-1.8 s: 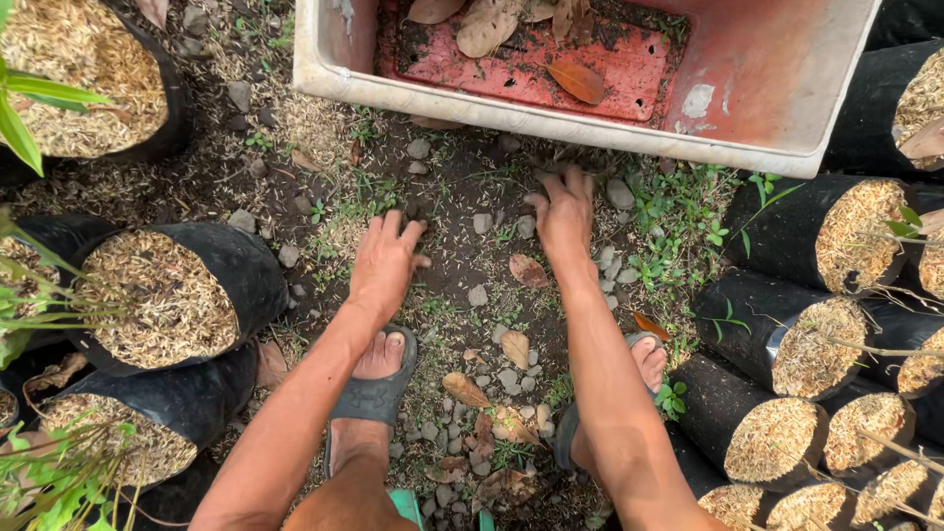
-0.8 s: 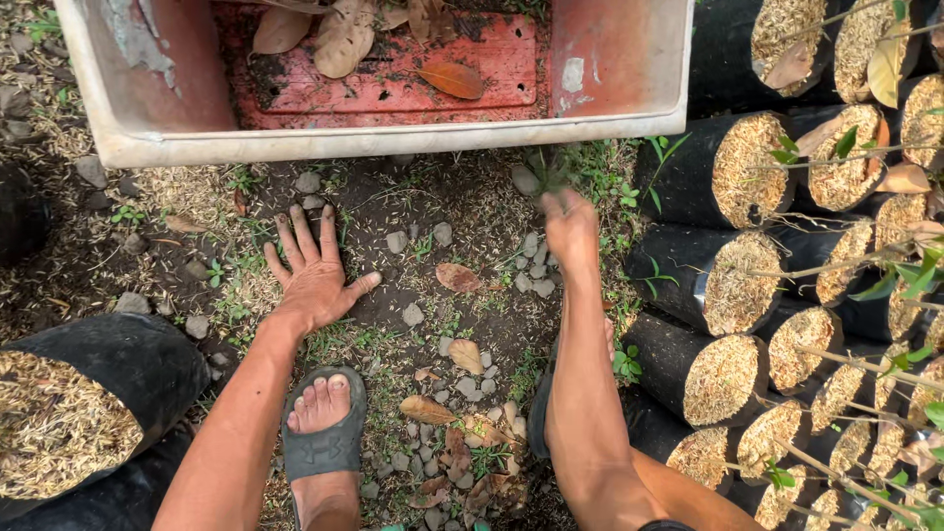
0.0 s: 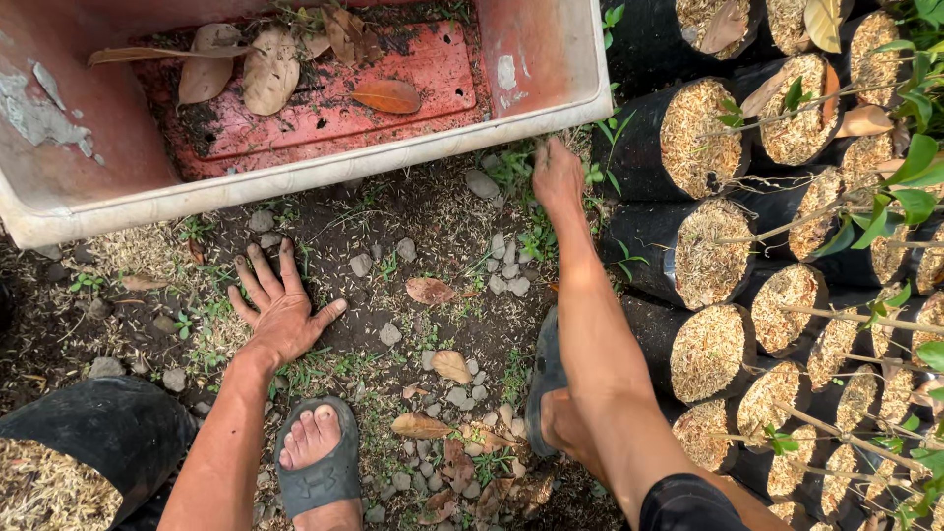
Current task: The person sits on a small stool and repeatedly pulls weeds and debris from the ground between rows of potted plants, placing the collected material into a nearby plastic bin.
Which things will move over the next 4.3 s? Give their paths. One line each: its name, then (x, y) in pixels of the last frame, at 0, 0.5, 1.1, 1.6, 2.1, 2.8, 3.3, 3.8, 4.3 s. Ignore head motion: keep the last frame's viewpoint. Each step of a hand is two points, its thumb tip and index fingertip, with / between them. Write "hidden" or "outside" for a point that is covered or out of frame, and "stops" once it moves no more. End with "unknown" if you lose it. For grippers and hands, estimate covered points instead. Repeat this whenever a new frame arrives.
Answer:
bunch of weeds with long roots: (531, 155) (527, 184) (522, 215) (514, 202) (507, 190) (436, 101) (324, 62) stops
left hand: (349, 305)/(284, 244) (347, 309)/(282, 249) (347, 311)/(284, 250) (350, 304)/(289, 244) (349, 303)/(288, 242) (354, 303)/(291, 241) (319, 251)/(250, 211) (241, 284)/(166, 278) (257, 265)/(197, 246)
right hand: (535, 147)/(535, 148) (506, 125)/(519, 106) (510, 233)/(512, 231) (493, 159)/(513, 144) (489, 220)/(486, 215) (380, 147)/(379, 51) (408, 254)/(427, 195) (435, 304)/(468, 235) (431, 302)/(477, 231)

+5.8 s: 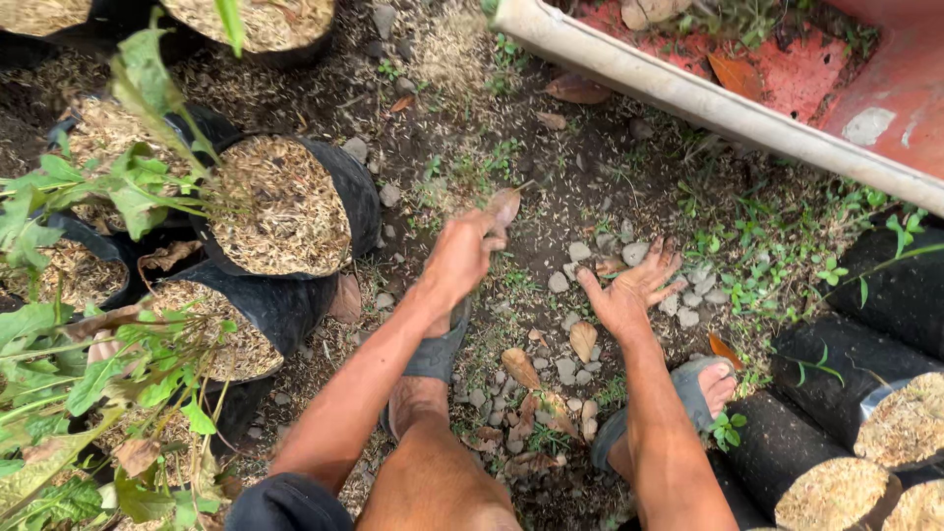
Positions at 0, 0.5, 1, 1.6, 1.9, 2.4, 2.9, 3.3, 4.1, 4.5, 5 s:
long tan dry leaf: (345, 298) (345, 298) (345, 298) (345, 298) (345, 298) (345, 298) (345, 298) (345, 298) (339, 297) (391, 254) (506, 157)
small brown oval leaf: (504, 207) (504, 207) (504, 207) (504, 207) (504, 207) (504, 207) (504, 207) (498, 205) (488, 203) (513, 232) hidden
small clump of thin weeds: hidden hidden hidden hidden hidden hidden (500, 156) (496, 159) (493, 199) (540, 184) hidden
left hand: (490, 234)/(500, 231) (467, 262)/(470, 235) (480, 252)/(481, 240) (451, 233)/(455, 190) (447, 213)/(449, 181) (432, 239)/(432, 210) (446, 199)/(436, 170) (442, 190)/(448, 177) (374, 296)/(353, 261) (359, 290)/(350, 270) (509, 186)/(503, 134)
right hand: (577, 272)/(662, 240) (579, 267)/(664, 235) (500, 279)/(487, 224) (481, 246)/(475, 233) (486, 246)/(477, 230) (551, 205)/(563, 196) (538, 198)/(550, 164) (484, 198)/(474, 181) (483, 204)/(485, 195) (516, 187)/(520, 173) (623, 198)/(678, 175)

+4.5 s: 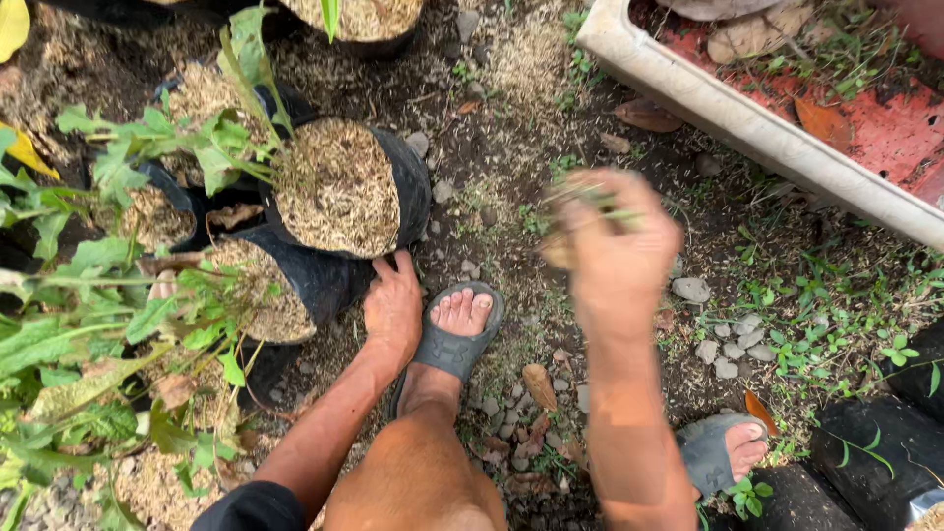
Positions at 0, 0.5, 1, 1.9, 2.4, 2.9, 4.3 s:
long tan dry leaf: (433, 250) (564, 172) (894, 5) (808, 40) (808, 40) (808, 40) hidden
left hand: (396, 280)/(391, 260) (562, 201)/(565, 148) (489, 159)/(463, 142) (507, 75)/(475, 33) (522, 232)/(497, 194) (554, 239)/(554, 200) (489, 247)/(492, 228)
right hand: (568, 203)/(575, 190) (677, 233)/(740, 218) (612, 250)/(643, 227) (622, 257)/(647, 230) (620, 260)/(645, 232) (620, 261)/(644, 233) (577, 287)/(574, 280)

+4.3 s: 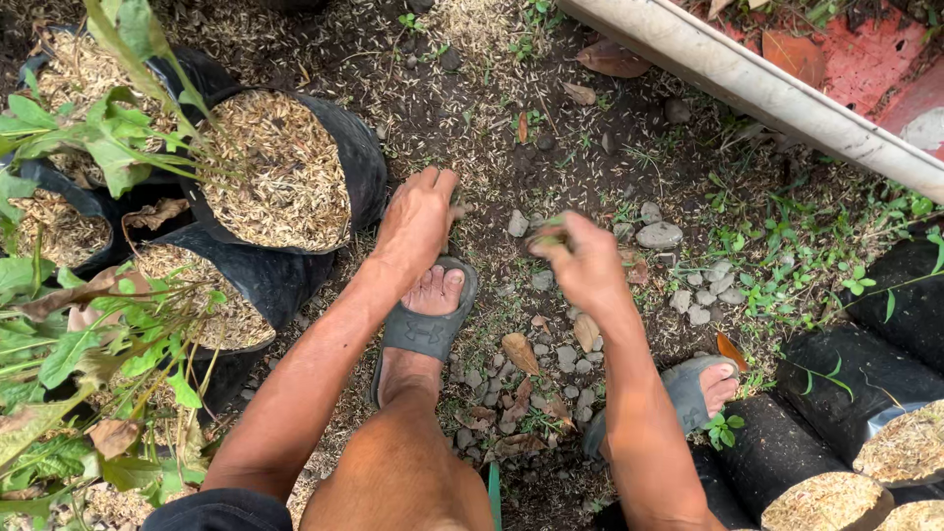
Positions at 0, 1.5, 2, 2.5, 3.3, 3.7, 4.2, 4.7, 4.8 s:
worn red and white plastic bin: (797, 59) hidden hidden hidden hidden hidden outside stops
bunch of leafy green weeds: hidden hidden hidden hidden (692, 269) (724, 269) (710, 245) (715, 190) (707, 189)
right hand: (543, 246)/(540, 239) (788, 424)/(860, 349) (562, 308)/(585, 280) (559, 306)/(559, 291) (669, 271)/(672, 272) (723, 265)/(739, 256) (707, 253)/(715, 244) (736, 195)/(747, 181) (719, 195)/(742, 181)

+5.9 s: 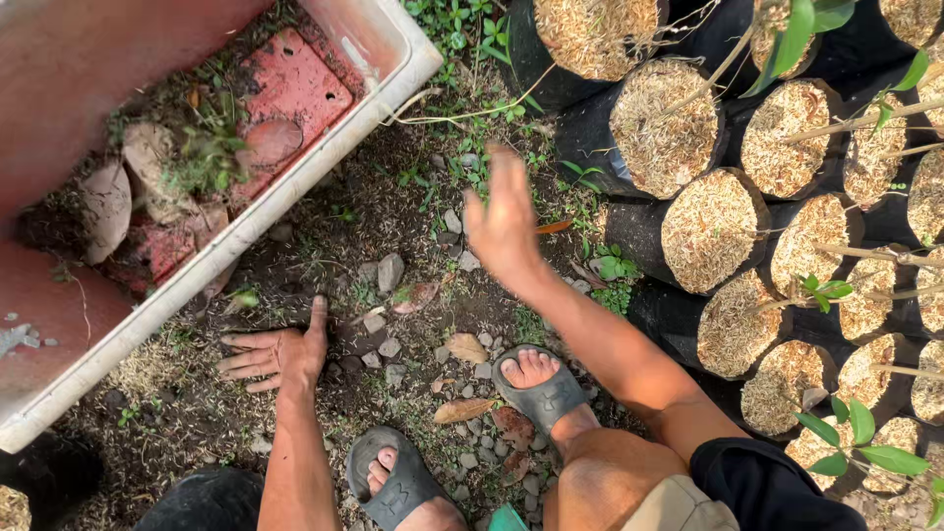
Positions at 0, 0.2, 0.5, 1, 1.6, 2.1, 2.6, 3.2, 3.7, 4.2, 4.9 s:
handful of green weeds with trailing stems: hidden (506, 122) (495, 133) (463, 99) (440, 102) (417, 162) (397, 159) (408, 160) (329, 250) (277, 195) (183, 97)
left hand: (321, 298)/(220, 348) (324, 297)/(224, 346) (322, 297)/(224, 346) (321, 301)/(223, 349) (321, 304)/(222, 352) (326, 300)/(228, 348) (330, 296)/(232, 343) (330, 284)/(237, 330) (333, 277)/(238, 320) (332, 285)/(234, 332) (320, 302)/(220, 352)
right hand: (464, 191)/(490, 145) (492, 180)/(539, 128) (501, 145)/(508, 149) (433, 122)/(481, 90) (435, 133)/(449, 122) (430, 168)/(429, 153) (398, 191)/(409, 163) (395, 178)/(401, 142) (295, 291)/(299, 273) (403, 272)/(389, 238) (567, 221)/(556, 207)

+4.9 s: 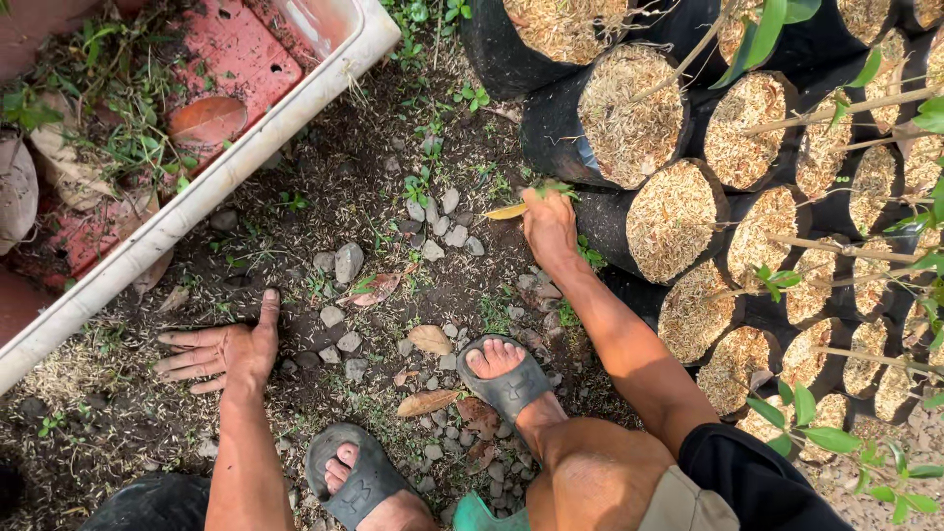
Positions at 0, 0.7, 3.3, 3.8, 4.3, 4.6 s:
narrow orange leaf: (506, 212) (445, 190) (146, 206) stops
left hand: (273, 291)/(159, 347) (269, 291)/(179, 335) (276, 288)/(168, 336) (275, 291)/(165, 343) (281, 288)/(170, 340) (282, 287)/(172, 339)
right hand: (533, 207)/(523, 193) (445, 198)/(446, 192) outside outside (431, 99)/(435, 109) (416, 93)/(438, 94)

